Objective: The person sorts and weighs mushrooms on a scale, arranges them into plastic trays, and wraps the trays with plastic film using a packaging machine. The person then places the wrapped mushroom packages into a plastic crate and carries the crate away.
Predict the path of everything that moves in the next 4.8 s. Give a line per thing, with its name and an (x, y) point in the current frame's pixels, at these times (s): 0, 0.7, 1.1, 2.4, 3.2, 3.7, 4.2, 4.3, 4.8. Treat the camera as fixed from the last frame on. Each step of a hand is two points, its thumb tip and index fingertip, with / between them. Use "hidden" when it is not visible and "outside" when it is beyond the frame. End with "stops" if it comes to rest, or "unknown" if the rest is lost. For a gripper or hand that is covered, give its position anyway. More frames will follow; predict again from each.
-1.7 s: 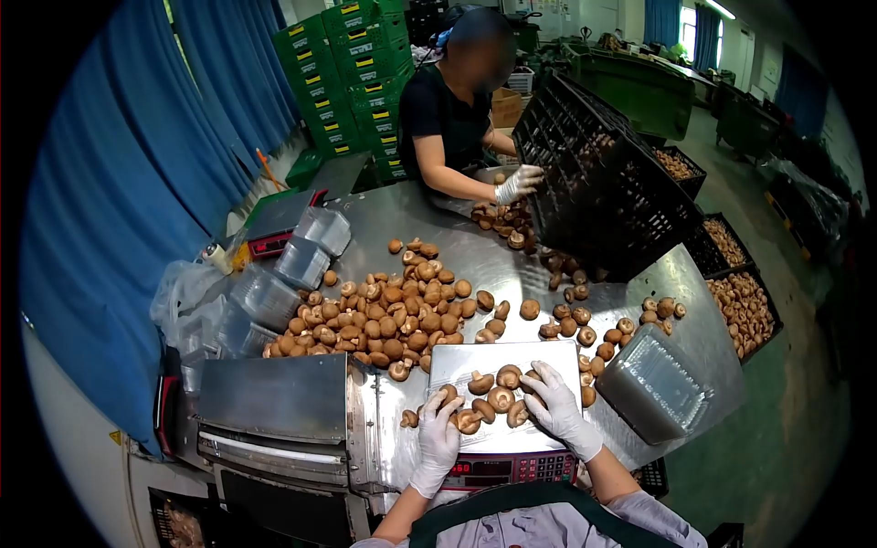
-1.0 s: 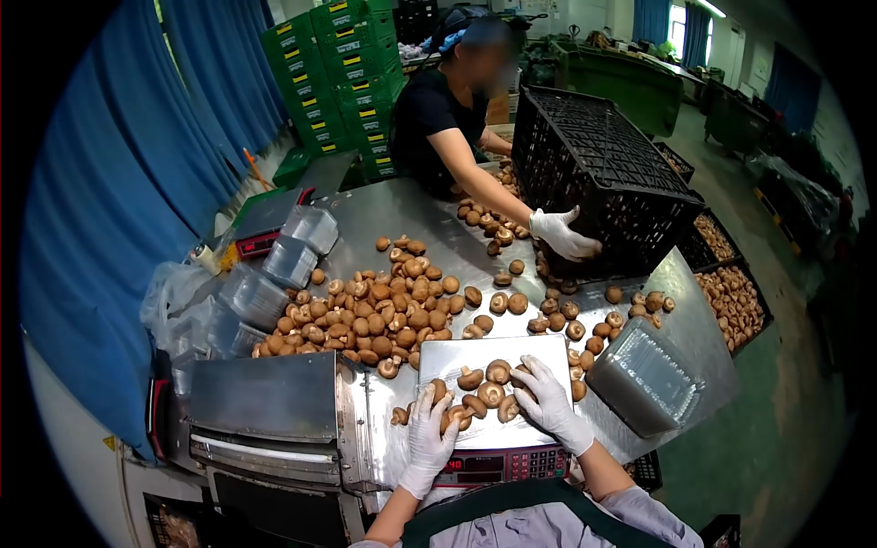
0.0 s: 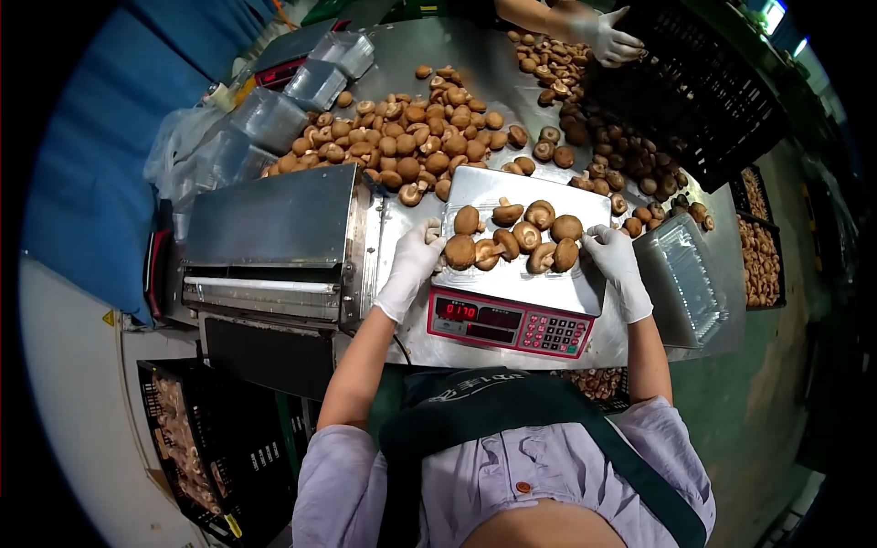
clear tray of mushrooms: (514, 238) (314, 223) (264, 220) (162, 254) (251, 233) (273, 365) (284, 390) (294, 380) (285, 438)
sheet of clear wrapping film: hidden hidden hidden (160, 210) (251, 235) (266, 351) (275, 378) (286, 377) (274, 431)
left hand: (443, 240)/(440, 228) (264, 224)/(266, 214) (232, 218)/(235, 213) (134, 220)/(131, 216) (211, 222)/(222, 228) (229, 352)/(232, 360) (237, 376)/(242, 380) (260, 384)/(268, 379) (264, 431)/(253, 422)
right hand: (584, 238)/(587, 237) (384, 219)/(393, 222) (309, 221)/(319, 228) (203, 213)/(198, 203) (299, 216)/(321, 206) (320, 372)/(328, 373) (334, 391)/(346, 393) (326, 388)/(332, 386) (324, 372)/(320, 357)

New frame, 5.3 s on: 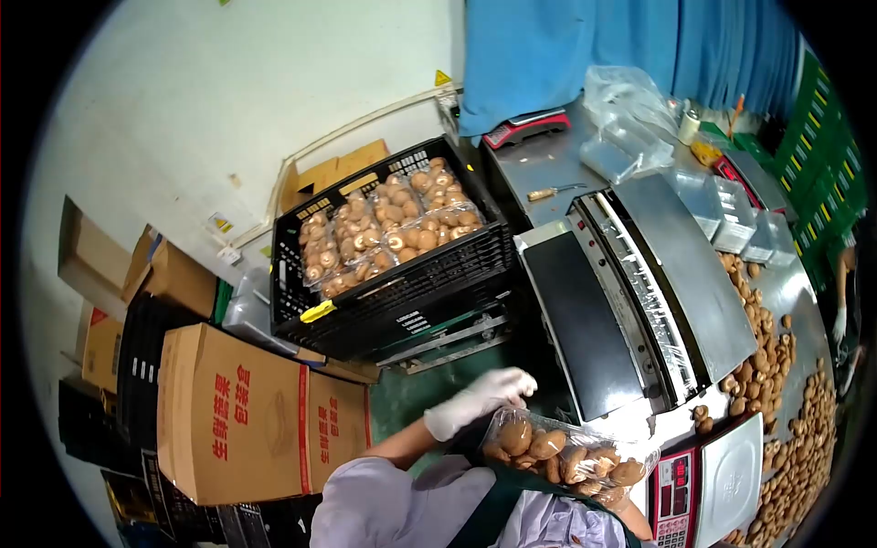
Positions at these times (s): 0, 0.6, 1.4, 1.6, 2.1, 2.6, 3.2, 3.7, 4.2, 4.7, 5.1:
clear tray of mushrooms: (566, 456) (463, 341) (340, 278) (340, 274) (330, 275) (343, 293) (357, 337) (428, 360) (489, 309) (490, 316) (527, 424)
black crate of wrapped mushroom trays: (388, 233) (388, 233) (388, 233) (388, 233) (389, 250) (398, 268) (376, 282) (369, 318) (391, 344) (398, 357) (424, 455)
sheet of clear wrapping film: (569, 452) (463, 338) (339, 277) (340, 273) (330, 275) (343, 293) (357, 337) (428, 360) (489, 309) (490, 316) (527, 424)
left hand: (525, 385)/(540, 399) (407, 305)/(412, 320) (329, 277)/(326, 265) (333, 294)/(330, 265) (300, 265)/(294, 250) (278, 262)/(283, 270) (262, 333)/(263, 338) (289, 431)/(272, 444) (360, 418)/(334, 451) (517, 377)/(496, 371) outside
right hand: (565, 442)/(549, 443) (552, 442)/(538, 449) (436, 339)/(433, 345) (430, 298)/(430, 304) (463, 179)/(468, 177) (468, 170)/(476, 170) (446, 164)/(449, 164) (408, 172)/(411, 174) (382, 176)/(387, 176) (357, 205)/(360, 207) (294, 304)/(303, 301)

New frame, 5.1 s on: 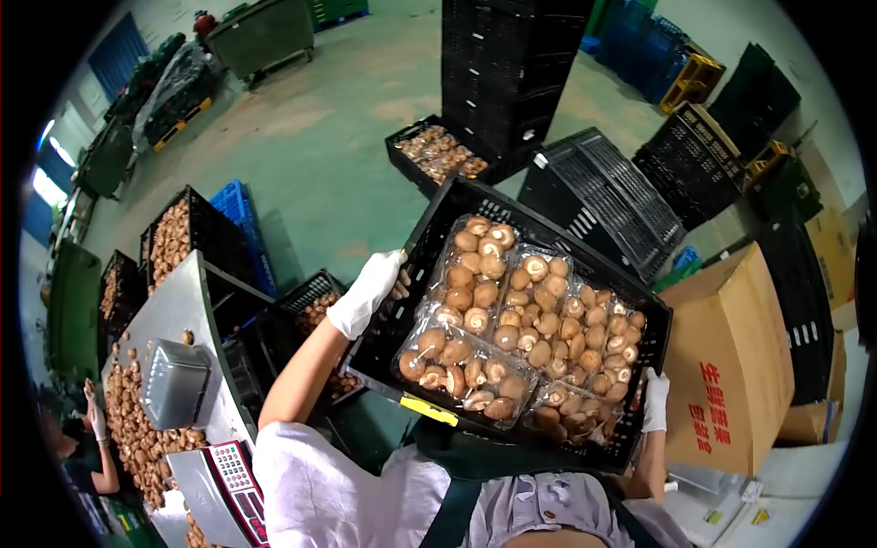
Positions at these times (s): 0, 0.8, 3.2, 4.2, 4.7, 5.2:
clear tray of mushrooms: (463, 371) (343, 224) hidden hidden hidden hidden
black crate of wrapped mushroom trays: (518, 329) (386, 178) (454, 126) (454, 126) (454, 126) hidden
sheet of clear wrapping film: (463, 371) (343, 224) hidden hidden hidden hidden
left hand: (402, 254)/(408, 273) (286, 163)/(287, 168) (416, 115)/(416, 116) (465, 170)/(463, 171) (438, 155)/(437, 155) (476, 188)/(476, 187)
right hand: (650, 367)/(646, 373) (494, 159)/(502, 165) (394, 197)/(392, 196) (381, 226)/(380, 223) (371, 245)/(371, 243) (401, 251)/(399, 253)

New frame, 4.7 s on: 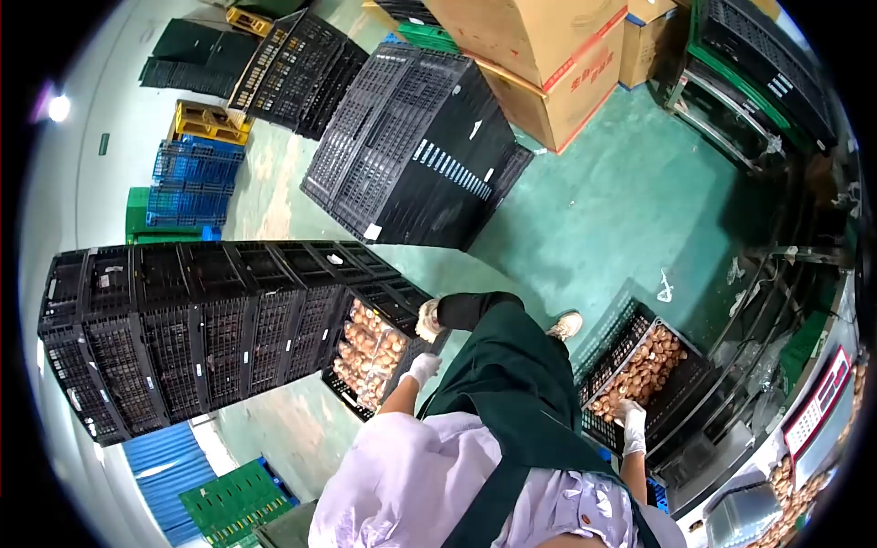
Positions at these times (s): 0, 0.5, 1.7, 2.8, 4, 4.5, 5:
empty black folding crate: (767, 62) (767, 62) (767, 62) (768, 23) (749, 30) (758, 11) hidden
left hand: (443, 362)/(440, 363) (466, 287)/(464, 289) (658, 134)/(651, 135) unknown
right hand: (624, 401)/(618, 401) (614, 357)/(612, 359) (685, 282)/(678, 283) (744, 26)/(748, 34) (765, 47)/(771, 54) unknown

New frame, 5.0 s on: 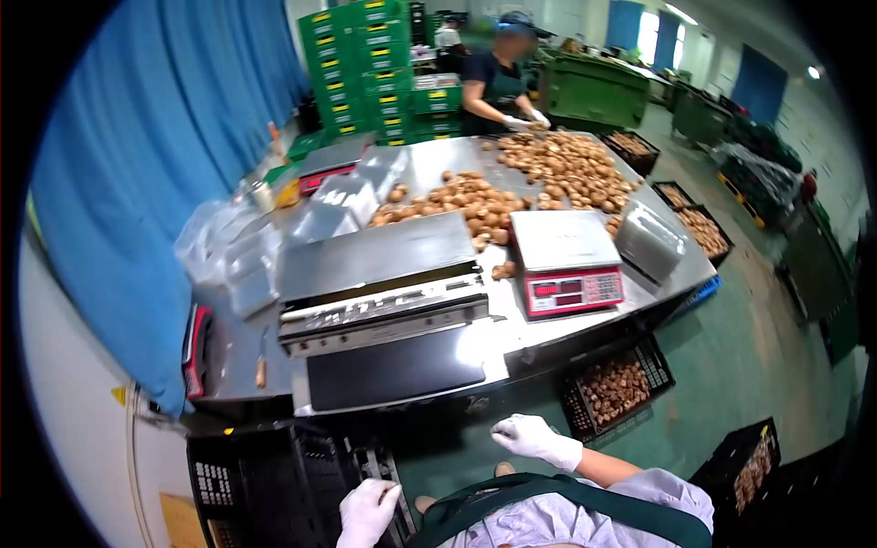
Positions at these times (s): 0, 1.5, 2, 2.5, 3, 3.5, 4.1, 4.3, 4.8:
empty clear plastic tray: hidden (648, 228) (649, 227) (594, 202) (555, 227) (550, 243) (546, 249) stops
large brown mushroom: hidden hidden (573, 216) (573, 216) (573, 216) (573, 216) (554, 215) (554, 212) (588, 202)
left hand: (398, 490)/(394, 488) (519, 294)/(515, 296) (548, 272)/(544, 271) (515, 290)/(500, 289) (495, 298)/(481, 297) (497, 248)/(498, 248) (492, 256)/(485, 256) (488, 264)/(482, 264) (488, 260)/(491, 262)
right hand: (494, 437)/(495, 432) (650, 240)/(652, 234) (653, 236)/(653, 235) (625, 209)/(620, 203) (603, 237)/(602, 234) (578, 253)/(570, 242) (554, 209)/(550, 206) (556, 208)/(553, 206) (586, 199)/(582, 186)

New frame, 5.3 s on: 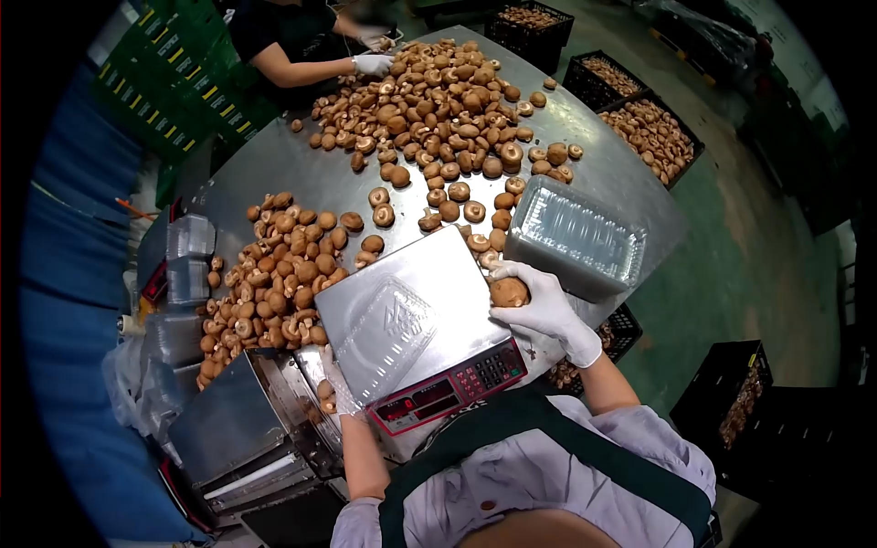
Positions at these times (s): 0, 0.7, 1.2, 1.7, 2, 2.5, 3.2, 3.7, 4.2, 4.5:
dark brown mushroom: (352, 222) (352, 222) (352, 222) (352, 222) (352, 222) (314, 242) (413, 277) hidden hidden hidden
pair of small brown mushrooms: (326, 396) (326, 396) (324, 395) (320, 382) (306, 364) (293, 361) (291, 360) hidden hidden hidden
left hand: (331, 345)/(339, 335) (331, 346)/(328, 331) (330, 388)/(326, 381) (315, 398)/(336, 385) (296, 377)/(323, 362) (288, 348)/(308, 333) (286, 343)/(312, 332) (291, 343)/(313, 331) (292, 352)/(312, 336) (285, 353)/(309, 333)
right hand: (495, 315)/(500, 280) (565, 352)/(569, 333) (456, 285)/(454, 271) (334, 203)/(350, 196) (317, 210)/(334, 210) (303, 252)/(299, 236) (399, 292)/(402, 266) (586, 350)/(599, 337) (361, 243)/(370, 236) (317, 233)/(336, 224)

